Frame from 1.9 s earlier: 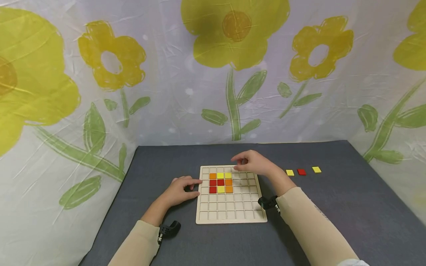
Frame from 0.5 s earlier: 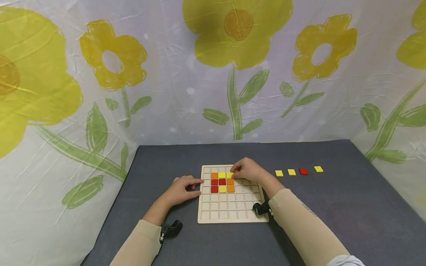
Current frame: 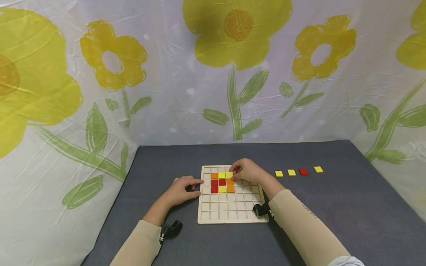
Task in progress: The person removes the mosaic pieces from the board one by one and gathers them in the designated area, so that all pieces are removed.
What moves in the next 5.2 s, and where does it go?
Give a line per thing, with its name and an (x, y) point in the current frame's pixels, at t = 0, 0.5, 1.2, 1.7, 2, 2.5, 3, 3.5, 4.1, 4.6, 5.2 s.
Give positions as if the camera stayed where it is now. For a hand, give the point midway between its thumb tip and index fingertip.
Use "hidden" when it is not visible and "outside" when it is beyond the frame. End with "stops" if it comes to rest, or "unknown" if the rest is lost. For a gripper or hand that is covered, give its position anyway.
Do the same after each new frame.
yellow square mosaic tile: (230, 175) (229, 175) (230, 174) (235, 168) (242, 164) (254, 161) (267, 164) (278, 176) (281, 184) stops
right hand: (225, 175) (222, 173) (224, 173) (230, 166) (237, 163) (248, 160) (261, 162) (272, 175) (274, 182) stops

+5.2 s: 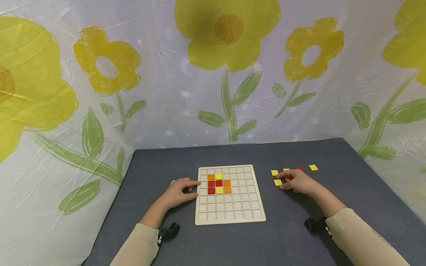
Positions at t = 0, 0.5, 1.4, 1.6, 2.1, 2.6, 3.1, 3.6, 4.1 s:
right hand: (271, 180) (271, 166) (246, 157) (241, 158) (228, 165) (222, 176) (222, 180) stops

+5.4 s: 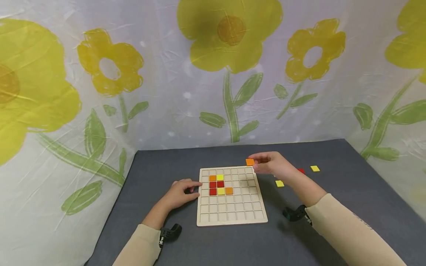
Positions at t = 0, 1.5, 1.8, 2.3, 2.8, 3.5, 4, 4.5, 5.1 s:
orange square mosaic tile: (250, 162) (295, 175) (294, 180) stops
right hand: (245, 162) (289, 173) (288, 177) (287, 178) (286, 173) (269, 162) (248, 162) (235, 166) (227, 173)

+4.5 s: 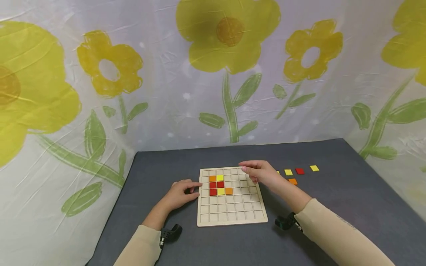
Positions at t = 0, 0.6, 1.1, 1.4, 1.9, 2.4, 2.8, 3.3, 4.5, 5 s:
orange square mosaic tile: (229, 191) (229, 191) (229, 191) (229, 191) (229, 191) (229, 191) (229, 191) (229, 190) (237, 176) (247, 167)
right hand: (235, 166) (226, 173) (222, 184) (223, 186) (224, 189) (224, 190) (225, 191) (225, 192) (234, 176) (244, 168)

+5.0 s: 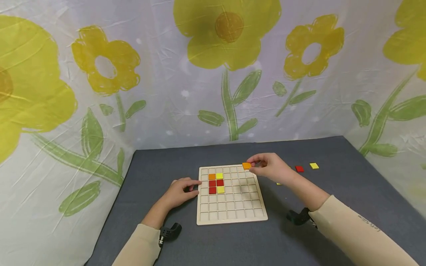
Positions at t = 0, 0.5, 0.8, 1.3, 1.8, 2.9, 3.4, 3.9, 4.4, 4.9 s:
orange square mosaic tile: (247, 166) (263, 162) (273, 159) (294, 159) (308, 165) (306, 177) stops
right hand: (243, 166) (259, 162) (269, 160) (288, 160) (301, 166) (299, 178) (299, 176) (292, 165) (275, 162) (257, 160)

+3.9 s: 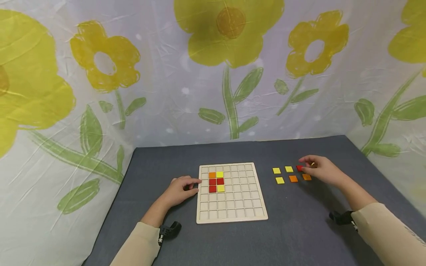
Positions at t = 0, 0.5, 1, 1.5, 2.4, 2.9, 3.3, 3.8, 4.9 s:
right hand: (293, 165) (276, 161) (257, 159) (235, 159) (218, 170) stops

